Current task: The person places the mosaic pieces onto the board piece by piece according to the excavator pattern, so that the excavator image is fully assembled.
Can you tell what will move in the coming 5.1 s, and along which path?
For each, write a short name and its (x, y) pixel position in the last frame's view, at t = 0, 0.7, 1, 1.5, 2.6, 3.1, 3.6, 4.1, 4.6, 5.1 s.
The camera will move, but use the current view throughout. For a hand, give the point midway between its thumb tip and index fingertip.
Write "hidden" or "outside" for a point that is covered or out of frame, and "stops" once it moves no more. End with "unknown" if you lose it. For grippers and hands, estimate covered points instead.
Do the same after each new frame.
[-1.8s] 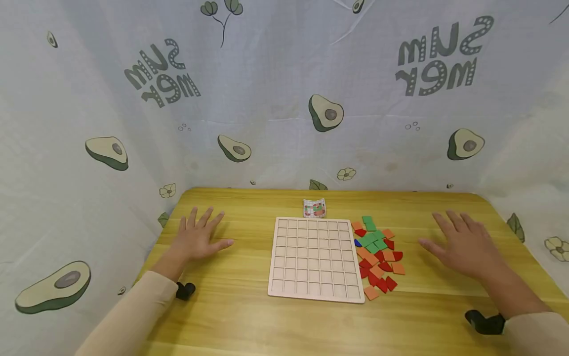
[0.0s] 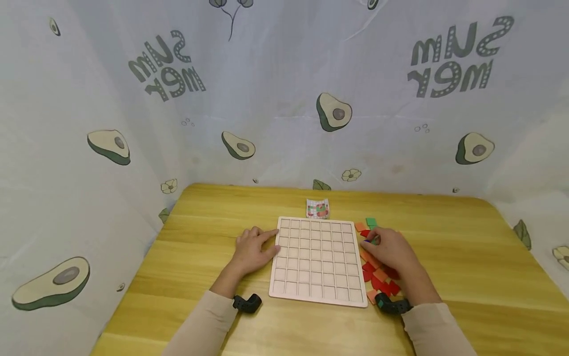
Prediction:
orange square tile: (398, 236) (398, 236) (398, 236) (398, 236) (398, 236) (398, 236) (399, 236) (399, 236) (401, 235) (359, 249)
right hand: (376, 245) (376, 246) (373, 245) (371, 246) (359, 250) (373, 240) (407, 238) (413, 238) (416, 240) (373, 253)

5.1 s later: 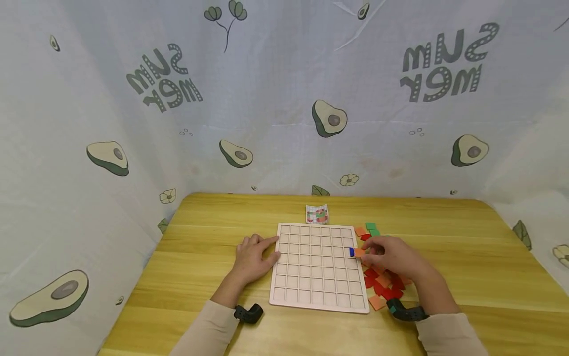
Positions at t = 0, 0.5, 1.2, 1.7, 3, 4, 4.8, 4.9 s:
orange square tile: (359, 253) (351, 262) stops
red quarter-circle tile: (365, 237) (365, 237) (365, 237) (365, 237) (358, 265) (351, 272) stops
right hand: (373, 257) (364, 268) (393, 250) (380, 244) (367, 273) (364, 281) (410, 255) (410, 255)

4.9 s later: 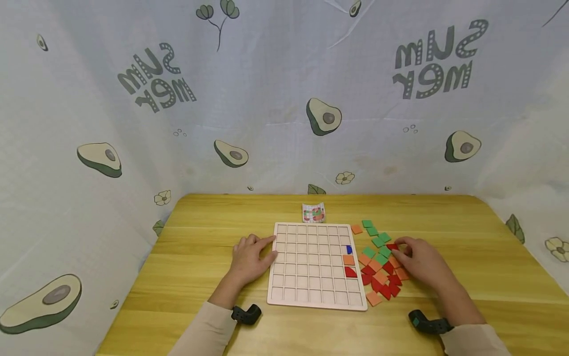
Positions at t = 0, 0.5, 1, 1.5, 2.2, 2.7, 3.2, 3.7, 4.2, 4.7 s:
red quarter-circle tile: (392, 247) (394, 248) (397, 248) (399, 249) (397, 253) (375, 260) (352, 284) stops
right hand: (406, 251) (406, 249) (409, 249) (407, 253) (407, 259) (383, 268) (362, 287) (366, 283) (366, 284) (381, 268)

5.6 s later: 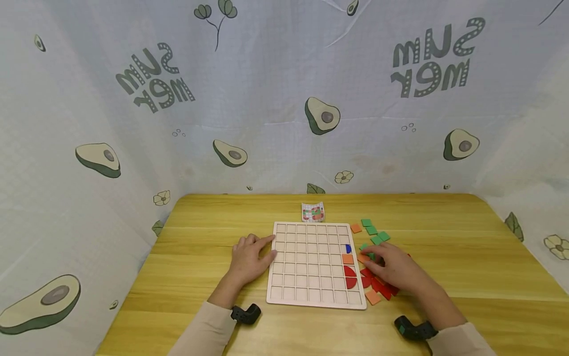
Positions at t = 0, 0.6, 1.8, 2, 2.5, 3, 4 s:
orange square tile: (364, 258) (365, 257) (341, 282) stops
orange square tile: (376, 266) (376, 266) (376, 266) (379, 266) (375, 263) (372, 262) (340, 271)
right hand: (373, 262) (375, 265) (385, 266) (389, 270) (386, 267) (384, 266) (354, 275)

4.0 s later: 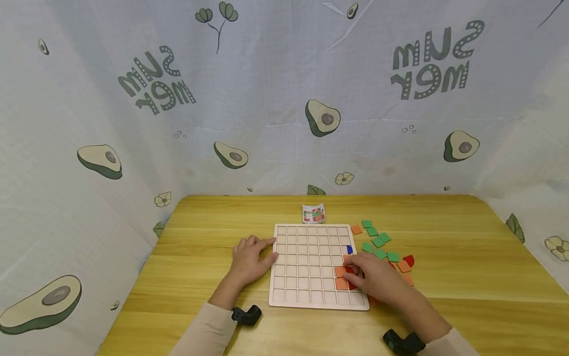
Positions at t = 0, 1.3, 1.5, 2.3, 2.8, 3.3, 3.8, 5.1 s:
green square tile: (380, 254) (380, 254) (378, 254) (374, 253) (348, 264) (337, 260) stops
green square tile: (368, 247) (368, 247) (368, 247) (368, 247) (368, 247) (367, 246) (366, 245) (356, 245)
right hand: (354, 276) (359, 275) (377, 263) (388, 261) (360, 267) (349, 262) (372, 248) (369, 251)

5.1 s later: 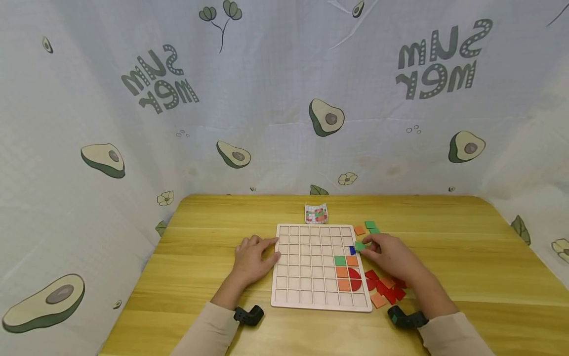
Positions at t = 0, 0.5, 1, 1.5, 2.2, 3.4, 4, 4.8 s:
green square tile: (359, 246) (344, 258) (344, 252) (340, 249) stops
red square tile: (371, 275) (371, 275) (371, 275) (371, 275) (371, 275) (371, 275) (370, 274) (373, 259)
right hand: (372, 252) (357, 262) (356, 257) (353, 252) (355, 252) (363, 253) (384, 276) (385, 265)

